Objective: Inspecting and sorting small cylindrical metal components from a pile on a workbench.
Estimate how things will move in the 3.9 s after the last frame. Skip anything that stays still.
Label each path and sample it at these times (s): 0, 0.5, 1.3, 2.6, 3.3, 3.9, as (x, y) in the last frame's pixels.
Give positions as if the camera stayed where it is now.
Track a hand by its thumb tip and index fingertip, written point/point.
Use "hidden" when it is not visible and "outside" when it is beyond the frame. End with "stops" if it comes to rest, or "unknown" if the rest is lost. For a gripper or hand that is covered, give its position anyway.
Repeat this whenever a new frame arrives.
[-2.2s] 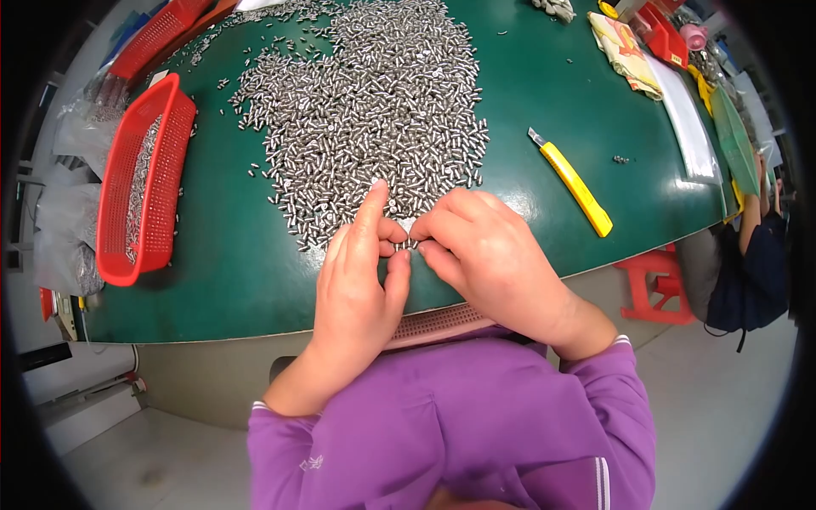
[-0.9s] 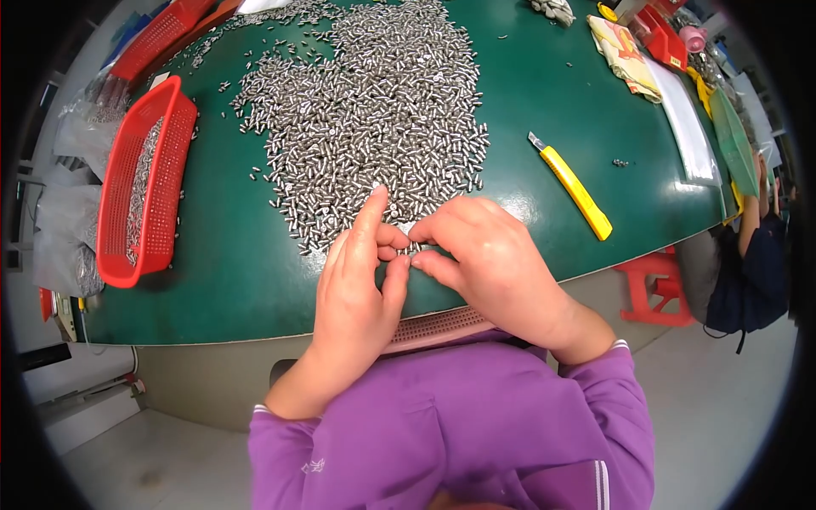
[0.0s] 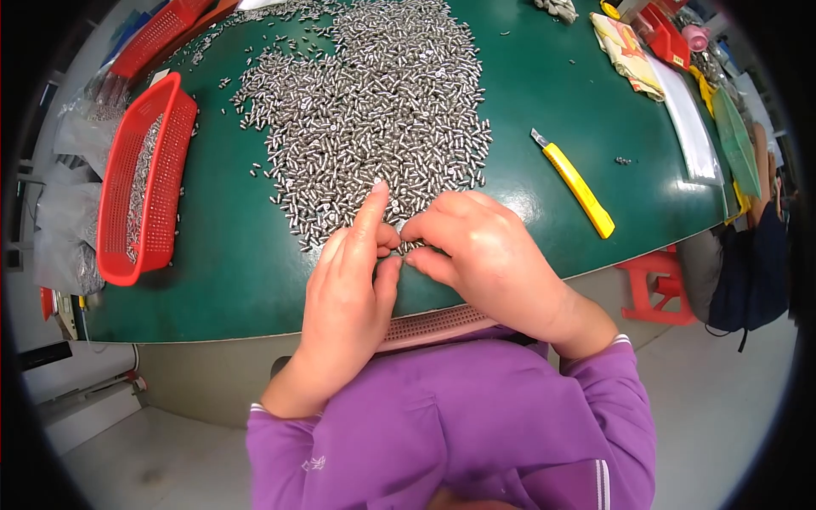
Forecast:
left hand: (392, 262)/(383, 182) (392, 260)/(378, 186) (398, 259)/(375, 177) (392, 263)/(382, 195) (387, 262)/(374, 192) (364, 265)/(344, 197)
right hand: (424, 259)/(417, 239) (423, 261)/(417, 242) (428, 251)/(424, 240) (419, 254)/(419, 242) (420, 259)/(421, 242) (432, 289)/(421, 274)

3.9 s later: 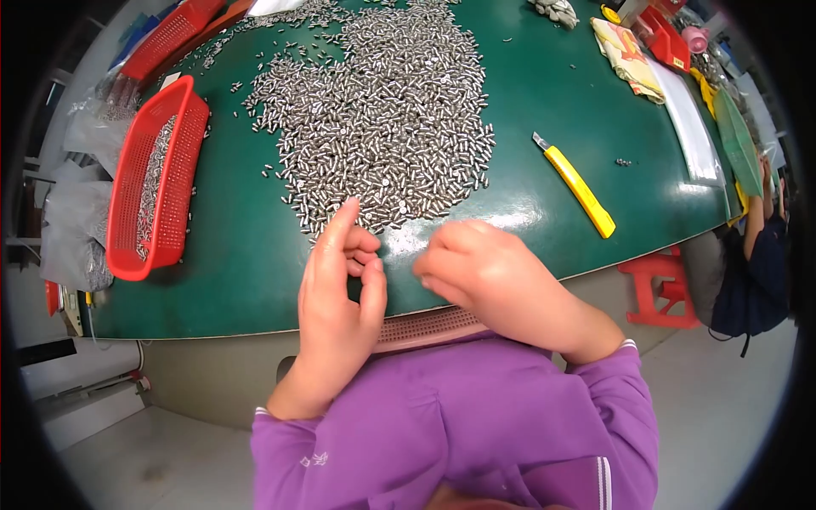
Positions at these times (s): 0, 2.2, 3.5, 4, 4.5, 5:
left hand: (370, 264)/(352, 197) (400, 247)/(371, 173) (404, 251)/(379, 177) (402, 252)/(374, 178) (398, 257)/(379, 184) (392, 253)/(368, 179)
right hand: (436, 287)/(426, 272) (422, 199)/(424, 191) (433, 241)/(435, 227) (431, 248)/(429, 237) (438, 248)/(436, 239) (435, 256)/(440, 242)

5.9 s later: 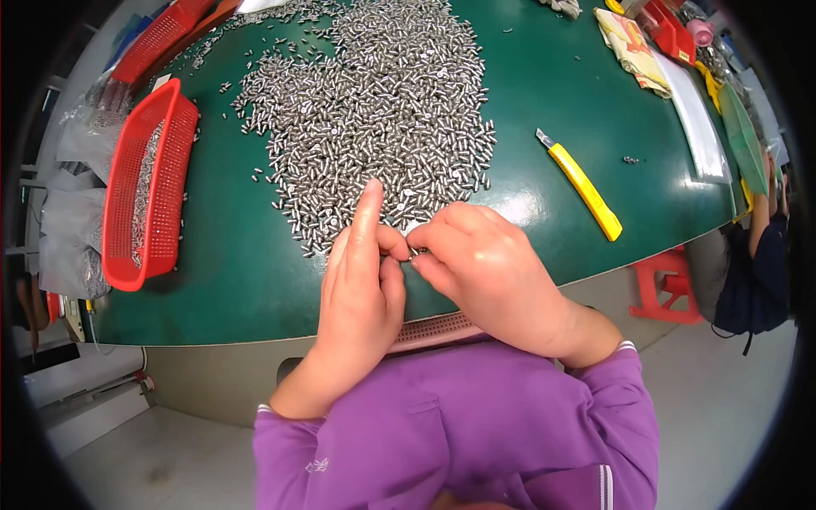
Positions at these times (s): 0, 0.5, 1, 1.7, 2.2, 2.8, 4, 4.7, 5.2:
left hand: (385, 264)/(373, 180) (374, 261)/(371, 180) (391, 267)/(365, 187) (398, 266)/(369, 190) (398, 269)/(381, 200) (399, 271)/(383, 199) (392, 257)/(363, 185) (390, 249)/(358, 177) (392, 245)/(374, 174)
right hand: (429, 263)/(426, 248) (427, 263)/(422, 245) (432, 263)/(430, 252) (425, 259)/(416, 241) (432, 264)/(432, 252) (436, 263)/(437, 255) (459, 316)/(450, 295) (434, 242)/(433, 232) (430, 241)/(439, 225)

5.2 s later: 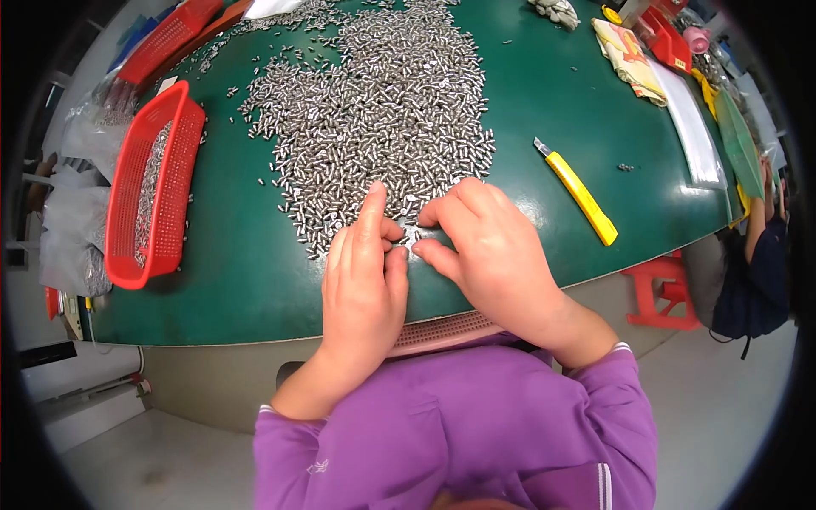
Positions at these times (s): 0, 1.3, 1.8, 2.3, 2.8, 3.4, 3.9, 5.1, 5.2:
small bunch of metal pins: (412, 236) (413, 250) (412, 253) (411, 254) (406, 251) (409, 261) stops
left hand: (393, 250)/(377, 180) (394, 263)/(374, 187) (394, 262)/(382, 188) (399, 266)/(370, 191) (398, 261)/(375, 183) (395, 268)/(380, 199) (396, 269)/(384, 197) (395, 272)/(378, 201) (393, 272)/(377, 201)
right hand: (430, 246)/(439, 229) (433, 262)/(428, 240) (435, 260)/(436, 256) (432, 266)/(422, 244) (427, 262)/(426, 249) (426, 264)/(426, 252) (424, 264)/(426, 254) (447, 255)/(441, 237) (450, 254)/(442, 235)

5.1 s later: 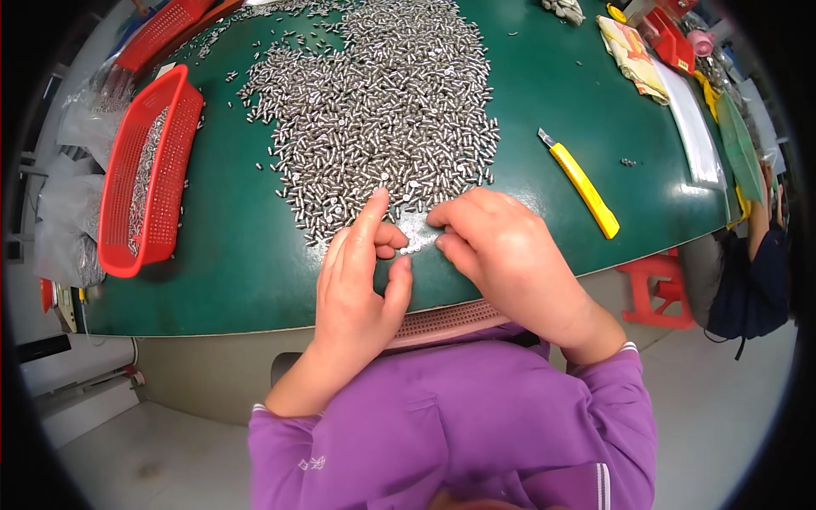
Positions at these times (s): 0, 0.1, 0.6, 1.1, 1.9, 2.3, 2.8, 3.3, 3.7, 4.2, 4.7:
small bunch of metal pins: hidden hidden hidden hidden hidden (421, 233) (417, 240) (417, 241) (420, 243) (419, 246) (422, 249)
left hand: (396, 260)/(382, 186) (394, 260)/(380, 186) (382, 258)/(374, 184) (378, 262)/(364, 185) (378, 257)/(363, 181) (404, 246)/(397, 168) (404, 254)/(390, 177) (406, 254)/(388, 179) (407, 255)/(393, 179) (404, 252)/(390, 181) (403, 255)/(396, 184)
right hand: (450, 243)/(444, 224) (453, 242)/(446, 222) (458, 228)/(458, 218) (432, 257)/(437, 242) (465, 326)/(450, 305) (446, 235)/(440, 218) (447, 241)/(444, 230) (449, 243)/(443, 228) (449, 250)/(442, 231) (437, 252)/(439, 240) (433, 259)/(438, 242)

